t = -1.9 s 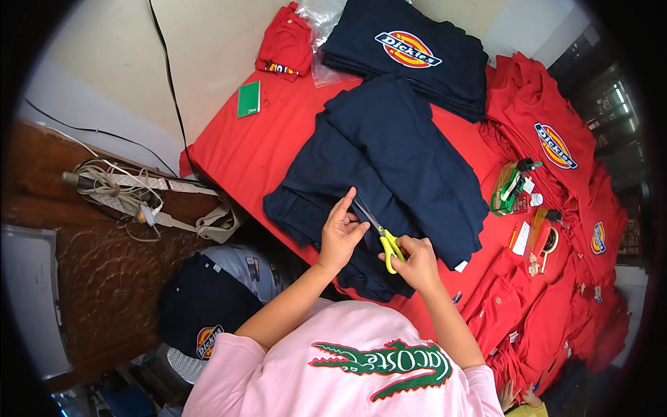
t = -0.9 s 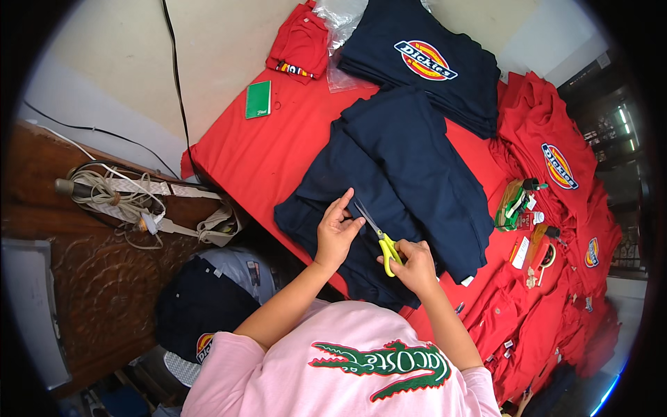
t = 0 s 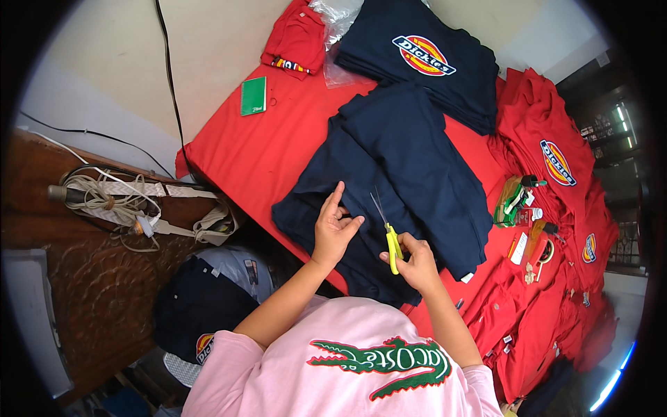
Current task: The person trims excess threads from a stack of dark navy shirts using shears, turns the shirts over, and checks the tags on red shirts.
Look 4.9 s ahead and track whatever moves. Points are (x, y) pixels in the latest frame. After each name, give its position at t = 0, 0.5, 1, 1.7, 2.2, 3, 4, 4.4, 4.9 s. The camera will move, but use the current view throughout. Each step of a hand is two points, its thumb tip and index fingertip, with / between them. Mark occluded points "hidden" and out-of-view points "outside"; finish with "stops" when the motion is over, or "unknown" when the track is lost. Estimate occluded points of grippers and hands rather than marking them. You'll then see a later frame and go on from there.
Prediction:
yellow-handled scissors: (390, 232) (381, 235) (385, 233) (375, 224) (367, 218) (360, 211) (387, 204) (373, 211) (367, 198)
navy sleeveless shirt: (349, 193) (348, 196) (349, 193) (350, 191) (348, 190) (348, 181) (349, 183) (355, 180) (354, 177)
left hand: (361, 219)/(343, 182) (358, 223)/(343, 185) (356, 218)/(339, 184) (352, 213)/(337, 181) (345, 209)/(326, 174) (336, 201)/(318, 168) (339, 205)/(302, 159) (339, 186)/(332, 170) (328, 182)/(321, 166)
right hand: (383, 258)/(398, 250) (380, 256)/(397, 250) (384, 254)/(399, 254) (379, 243)/(395, 242) (371, 237)/(387, 233) (365, 230)/(382, 229) (380, 226)/(396, 225) (375, 232)/(393, 230) (374, 216)/(386, 206)

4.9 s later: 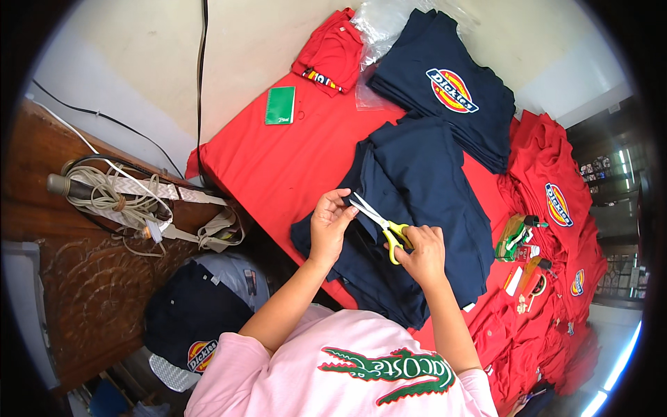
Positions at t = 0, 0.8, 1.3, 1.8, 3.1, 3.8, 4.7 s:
yellow-handled scissors: (389, 227) (394, 232) (389, 236) (389, 231) (494, 299) (422, 301) (438, 316)
navy sleeveless shirt: (371, 202) (374, 202) (374, 203) (374, 204) (423, 209) (438, 210) (438, 210)
navy sleeveless shirt: hidden hidden hidden hidden (388, 266) (388, 266) (400, 272)
left hand: (355, 209)/(349, 192) (361, 219)/(352, 194) (360, 215)/(330, 182) (362, 215)/(330, 181) (378, 92)/(374, 110) (371, 298)/(374, 292) (386, 305)/(387, 299)
right hand: (394, 245)/(406, 237) (396, 254)/(412, 247) (393, 253)/(408, 249) (390, 252)/(402, 251) (484, 297)/(490, 291) (411, 317)/(421, 305) (436, 336)/(436, 328)

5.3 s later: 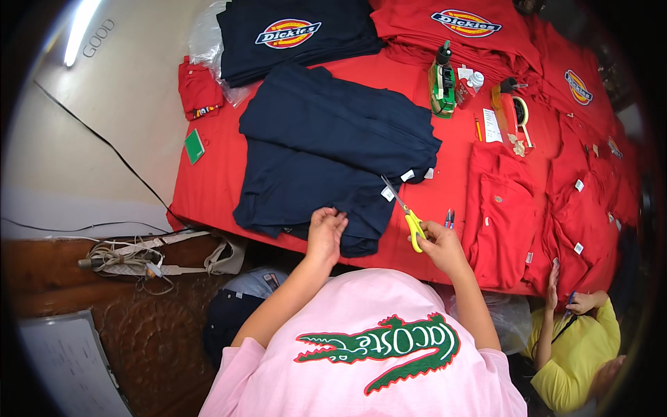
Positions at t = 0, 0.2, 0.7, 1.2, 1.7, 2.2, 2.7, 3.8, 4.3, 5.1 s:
yellow-handled scissors: (409, 215) (403, 215) (405, 216) (398, 226) (393, 221) (390, 219) (385, 218) (371, 215) (361, 212) (348, 212)
navy sleeveless shirt: (313, 193) (314, 190) (310, 188) (311, 188) (312, 187) (309, 186) (303, 184) (291, 185) (285, 188) (283, 190)
left hand: (338, 216)/(332, 208) (360, 219)/(358, 207) (367, 210)/(364, 185) (367, 210)/(358, 180) (369, 215)/(356, 179) (367, 210)/(347, 177) (354, 208)/(335, 179) (343, 210)/(321, 184) (335, 214)/(307, 188) (315, 212)/(288, 193)
right hand: (417, 238)/(416, 232) (410, 239)/(412, 234) (415, 241)/(416, 234) (408, 249)/(418, 233) (405, 244)/(411, 233) (405, 238)/(409, 230) (402, 236)/(402, 229) (385, 233)/(387, 227) (377, 228)/(380, 221) (366, 225)/(368, 219)

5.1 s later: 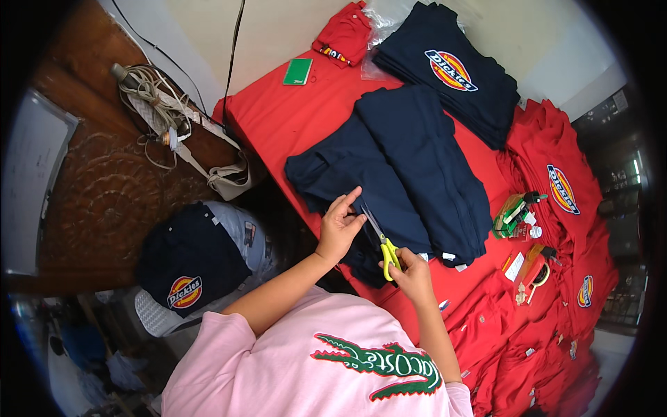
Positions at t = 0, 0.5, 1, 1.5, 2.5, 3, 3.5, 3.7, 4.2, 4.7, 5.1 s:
yellow-handled scissors: (385, 242) (377, 234) (380, 224) (390, 219) (382, 256) (440, 229) (397, 243) (417, 268) (449, 299) (463, 319) (416, 311)
navy sleeveless shirt: (362, 185) (359, 182) (355, 186) (359, 196) (360, 203) (356, 198) (361, 200) (365, 194) (372, 197) (441, 174) (441, 174)
left hand: (363, 221)/(359, 188) (355, 214)/(350, 183) (357, 225)/(343, 191) (314, 190)/(310, 169) (301, 207)/(301, 201) (318, 183)/(327, 183) (296, 142)/(308, 147) (293, 131)/(303, 139) (316, 94)/(326, 102) (352, 190)/(366, 182) (330, 193)/(347, 158)
right hand: (390, 263)/(394, 259) (383, 256)/(389, 251) (372, 245)/(384, 241) (370, 239)/(382, 235) (393, 279)/(393, 274) (425, 252)/(435, 257) (389, 264)/(411, 257) (414, 284)/(423, 278) (427, 303)/(430, 303) (451, 307)/(448, 310) (402, 319)/(412, 327)

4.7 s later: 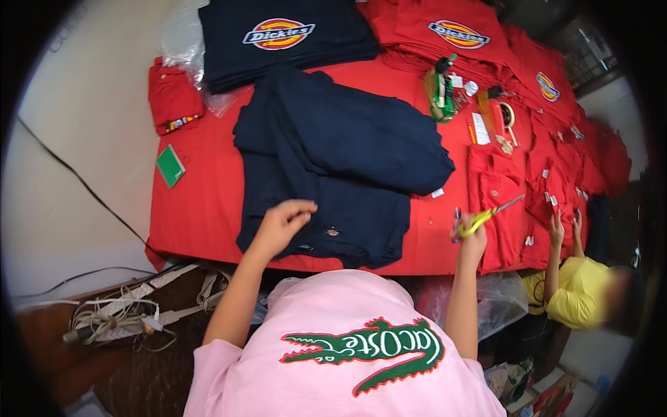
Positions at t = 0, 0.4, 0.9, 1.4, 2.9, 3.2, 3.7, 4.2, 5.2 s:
yellow-handled scissors: (484, 217) (443, 239) (440, 227) (448, 230) stops
stack of navy sleeveless shirts: (331, 186) (331, 186) (331, 186) (335, 166) (356, 307) (362, 346) (351, 346) (348, 329) (323, 184)
left hand: (307, 215)/(310, 197) (294, 231)/(276, 195) (229, 182)/(222, 179) (294, 188)/(279, 176) (345, 381)/(346, 378) (373, 372)/(378, 363) (337, 366)/(333, 359) (323, 379)/(323, 358) (239, 118)/(226, 90)
right hand: (466, 215)/(466, 217) (438, 254)/(451, 250) (445, 237)/(457, 225) (371, 200)/(376, 192) (382, 354)/(377, 346) (382, 373)/(385, 367) (389, 370)/(370, 357) (422, 359)/(417, 336) (436, 91)/(442, 57)

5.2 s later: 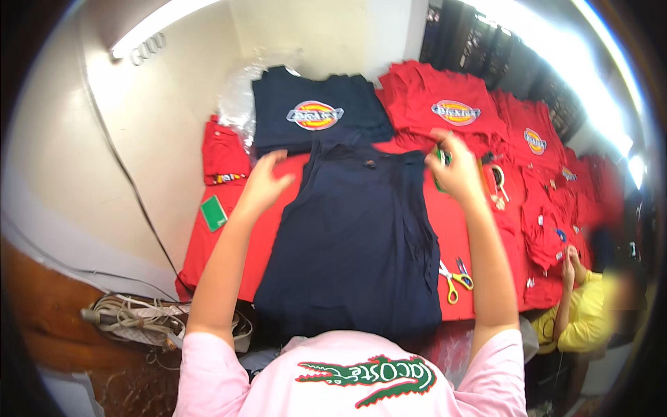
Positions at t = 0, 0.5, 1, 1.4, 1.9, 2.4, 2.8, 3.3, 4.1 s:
left hand: (291, 180)/(280, 157) (270, 273)/(268, 276) (290, 246)/(284, 244) (297, 199)/(293, 191) (322, 244)/(319, 221) (290, 298)/(279, 292) (302, 352)/(299, 353) (324, 366)/(317, 352) (262, 222)/(257, 220)
right hand: (436, 162)/(439, 136) (415, 281)/(420, 291) (423, 260)/(443, 255) (421, 222)/(430, 215) (391, 256)/(399, 230) (459, 296)/(464, 284) (463, 294)/(464, 286) (424, 300)/(425, 286) (426, 281)/(417, 277)

